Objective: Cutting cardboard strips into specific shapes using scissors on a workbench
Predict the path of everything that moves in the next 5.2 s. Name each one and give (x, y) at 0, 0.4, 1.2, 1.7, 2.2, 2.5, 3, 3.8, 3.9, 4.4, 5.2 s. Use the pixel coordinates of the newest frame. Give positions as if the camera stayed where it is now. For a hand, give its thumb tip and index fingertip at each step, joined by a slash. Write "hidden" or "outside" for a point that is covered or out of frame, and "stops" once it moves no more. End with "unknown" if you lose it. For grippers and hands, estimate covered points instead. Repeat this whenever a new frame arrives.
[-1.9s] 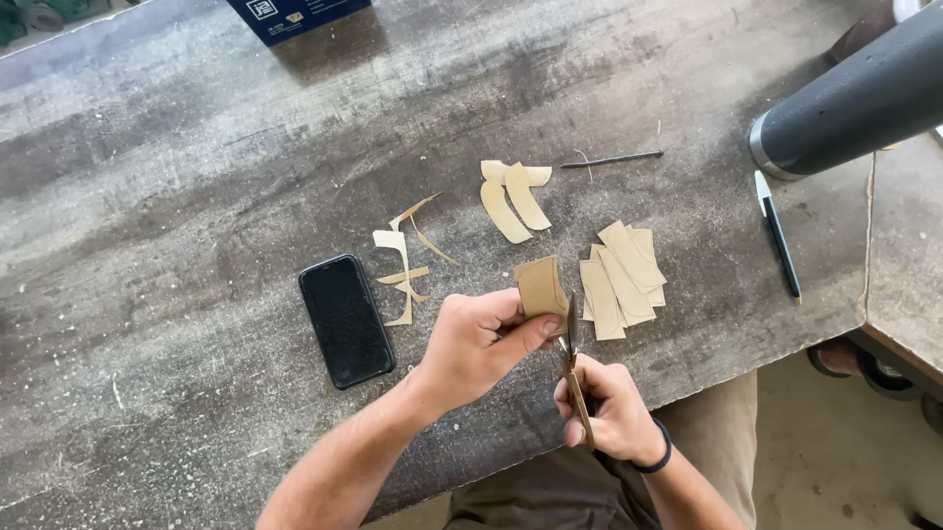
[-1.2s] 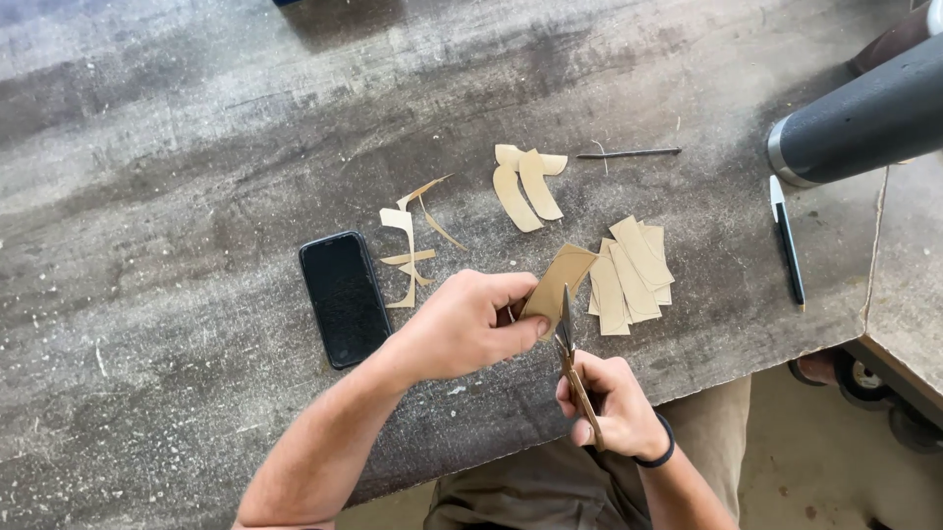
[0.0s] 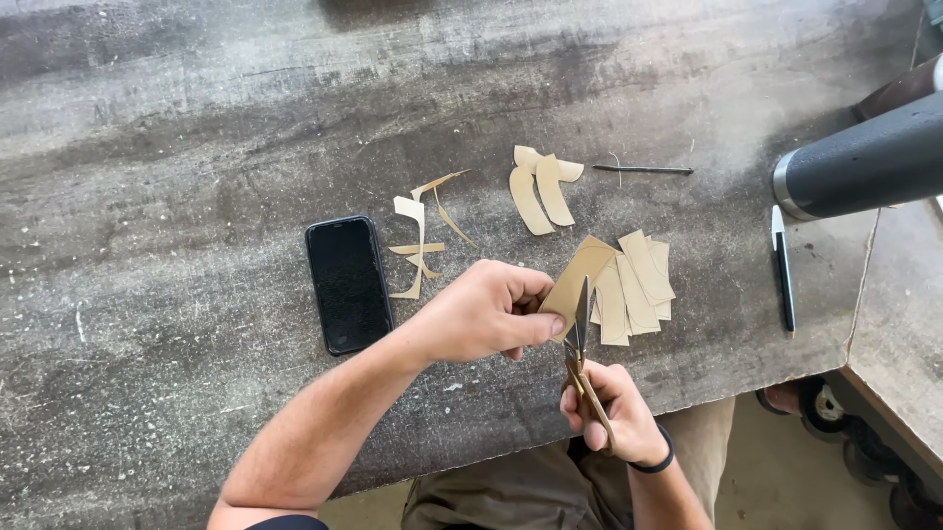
brass-handled scissors: (576, 361) (582, 363) (581, 366) (582, 367) (582, 366) (581, 368) (580, 364) (586, 381) (584, 384) (584, 389) (705, 353)
tan cardboard strip: (576, 283) (579, 283) (575, 290) (577, 290) (577, 293) (576, 295) (574, 293) (583, 319) (583, 320) (582, 324) (585, 353)
left hand: (558, 324)/(560, 331) (571, 327)/(574, 329) (576, 330)/(573, 341) (587, 328)/(588, 339) (591, 333)/(587, 346) (591, 334)/(588, 346) (583, 337)/(580, 347) (569, 306)/(553, 327) (569, 306)/(560, 327) (571, 308)/(553, 334) (592, 368)/(595, 328)
right hand: (595, 438)/(575, 413) (604, 434)/(580, 413) (597, 436)/(578, 411) (594, 432)/(577, 405) (588, 433)/(577, 409) (584, 428)/(577, 404) (580, 427)/(575, 405) (585, 431)/(573, 404) (584, 432)/(573, 408) (578, 425)/(572, 405) (613, 365)/(630, 366)

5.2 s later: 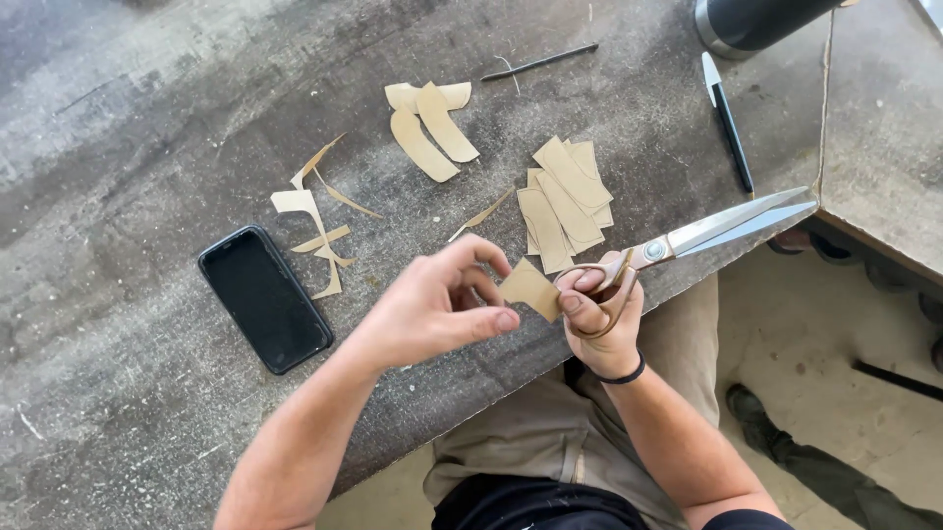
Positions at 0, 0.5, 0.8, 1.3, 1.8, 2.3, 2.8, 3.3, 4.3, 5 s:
brass-handled scissors: (653, 252) (526, 302) (515, 310) (522, 306) (523, 300) (518, 298) (515, 297) (505, 297) (493, 313) (524, 279)
tan cardboard strip: (532, 290) (445, 268) (447, 274) (449, 279) (445, 275) (434, 264) (427, 259) (407, 249) (379, 268) (495, 312)
left hand: (512, 321)/(512, 274) (484, 268)/(483, 285) (495, 259)/(490, 289) (493, 263)/(497, 286) (485, 267)/(492, 271) (470, 271)/(480, 270) (465, 273)/(471, 266) (444, 270)/(450, 271) (406, 301)/(401, 307) (495, 352)/(467, 364)
right hand: (562, 293)/(581, 289) (515, 386)/(503, 326) (512, 398)/(501, 342) (519, 394)/(507, 339) (518, 387)/(513, 342) (519, 384)/(518, 346) (513, 378)/(524, 346) (508, 379)/(525, 348) (505, 396)/(526, 359) (517, 360)/(508, 318)

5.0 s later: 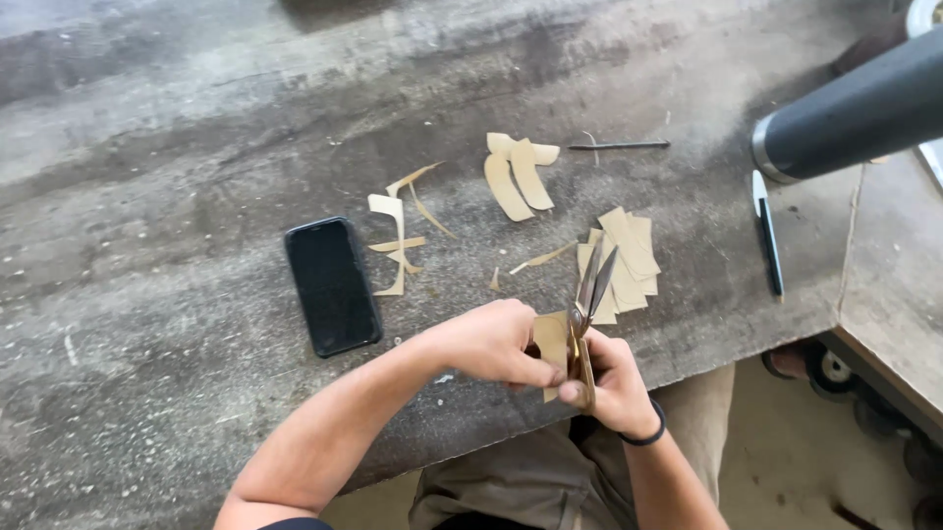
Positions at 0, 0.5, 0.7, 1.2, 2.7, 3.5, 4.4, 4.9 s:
brass-handled scissors: (581, 319) (606, 319) (578, 331) (575, 349) (571, 347) (562, 347) (556, 354) (552, 354)
tan cardboard strip: (551, 343) (577, 336) (563, 305) (560, 318) (552, 315) (531, 323) (501, 336) (484, 339)
left hand: (547, 378)/(519, 383) (589, 341)/(575, 349) (571, 303)/(565, 313) (569, 301)/(561, 311) (548, 303)/(553, 316) (533, 309)/(548, 317) (504, 324)/(487, 334) (486, 328)/(475, 340)
right hand: (564, 391)/(554, 354) (560, 374)/(572, 361) (567, 410)/(557, 372) (570, 425)/(554, 380) (562, 422)/(556, 384) (559, 423)/(558, 390) (556, 426)/(565, 396) (559, 428)/(568, 399)

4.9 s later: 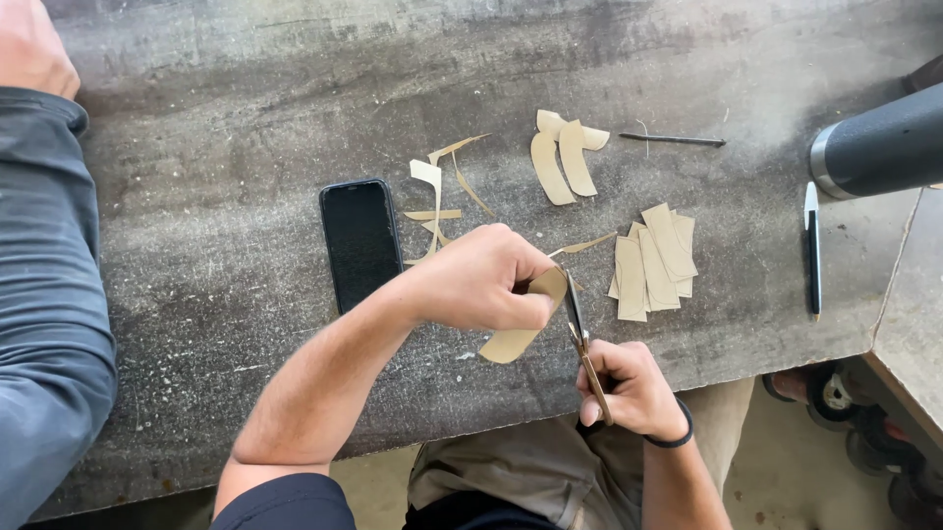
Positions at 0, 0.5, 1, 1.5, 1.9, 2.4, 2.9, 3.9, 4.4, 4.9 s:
brass-handled scissors: (581, 343) (578, 346) (578, 347) (574, 350) (593, 335) (648, 312) (785, 305) stops
tan cardboard strip: (526, 317) (512, 320) (504, 323) (501, 327) (505, 329) (564, 174) (575, 148) stops
tan cardboard strip: (669, 241) (669, 241) (669, 241) (669, 241) (669, 241) (669, 241) (674, 243) (690, 241) (690, 241) (681, 237)
left hand: (527, 307)/(516, 317) (517, 313)/(507, 322) (511, 317)/(498, 324) (507, 324)/(487, 325) (510, 323)/(495, 331) (573, 180)/(576, 144) (642, 237)/(688, 213) (531, 268)/(542, 259) (580, 244)/(600, 215) (642, 203)/(651, 206)
right hand: (583, 417)/(590, 390) (580, 421)/(592, 393) (578, 421)/(592, 396) (578, 425)/(592, 396) (596, 414)/(606, 394) (663, 402)/(618, 368) (802, 381)/(728, 357) (801, 358)/(736, 342) stops

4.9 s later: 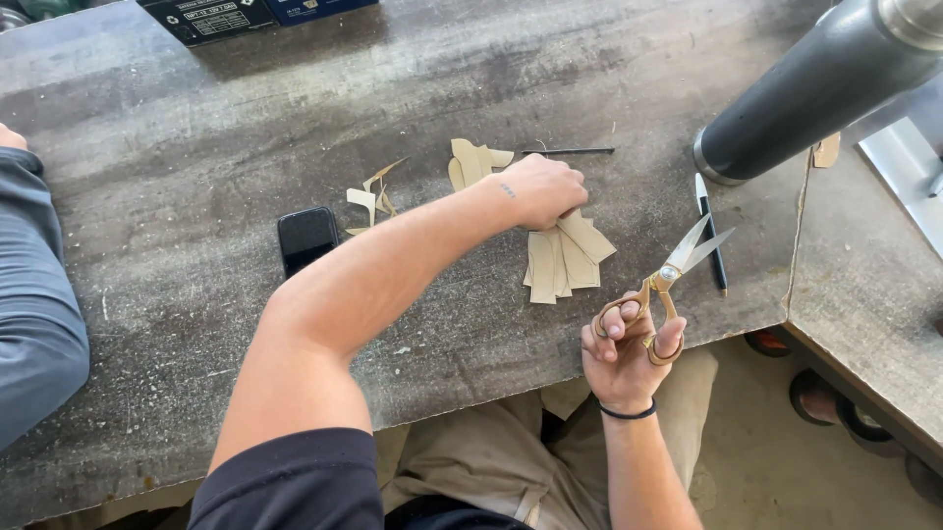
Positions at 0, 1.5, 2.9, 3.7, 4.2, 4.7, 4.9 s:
brass-handled scissors: (665, 277) (630, 298) (550, 311) stops
tan cardboard strip: (586, 236) (555, 299) (511, 264) (511, 266) (507, 259) stops
left hand: (551, 211)/(558, 213) (577, 302)/(582, 306) (540, 271)/(545, 262) (540, 270)/(544, 264) (537, 265)/(540, 255) stops
right hand: (687, 324)/(628, 314) (561, 324)/(583, 323) (531, 382)/(528, 342) (534, 376)/(533, 346) (527, 380)/(531, 348) stops

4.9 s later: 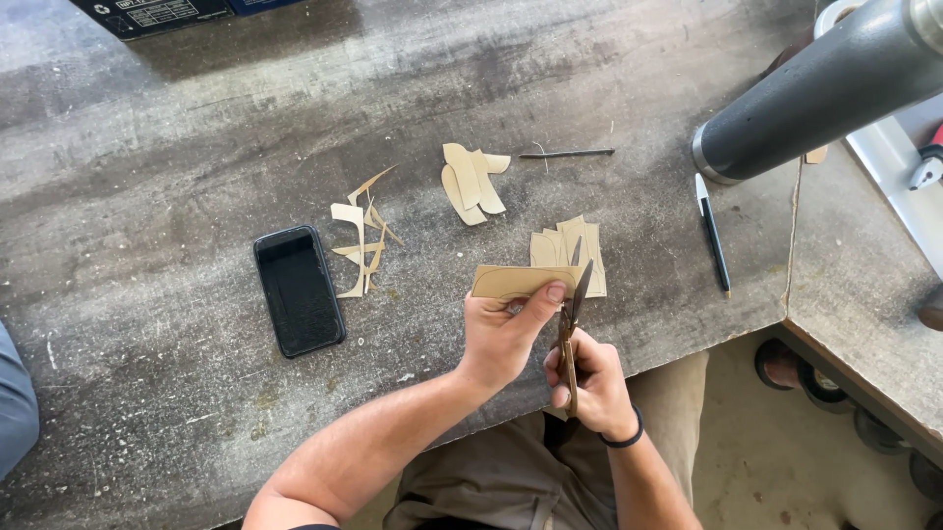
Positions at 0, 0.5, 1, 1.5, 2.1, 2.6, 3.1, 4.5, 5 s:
brass-handled scissors: (567, 328) (565, 325) (566, 332) (557, 333) (551, 340) stops
tan cardboard strip: (525, 281) (523, 270) (522, 272) (508, 262) (500, 265) (492, 269) (486, 267) (522, 293) (518, 293)
left hand: (558, 286)/(561, 275) (557, 281)/(558, 275) (556, 289)/(560, 282) (541, 287)/(543, 280) (525, 302)/(529, 290) (511, 307)/(485, 312) (502, 307)/(493, 306) (531, 301)/(518, 316) (528, 304)/(505, 319)
right hand: (551, 401)/(550, 369) (552, 398)/(550, 370) (553, 402)/(558, 383) (547, 404)/(557, 385) (546, 410)/(558, 392) (542, 420)/(555, 396) (542, 419)/(555, 396) (555, 414)/(555, 391) (548, 412)/(559, 394)

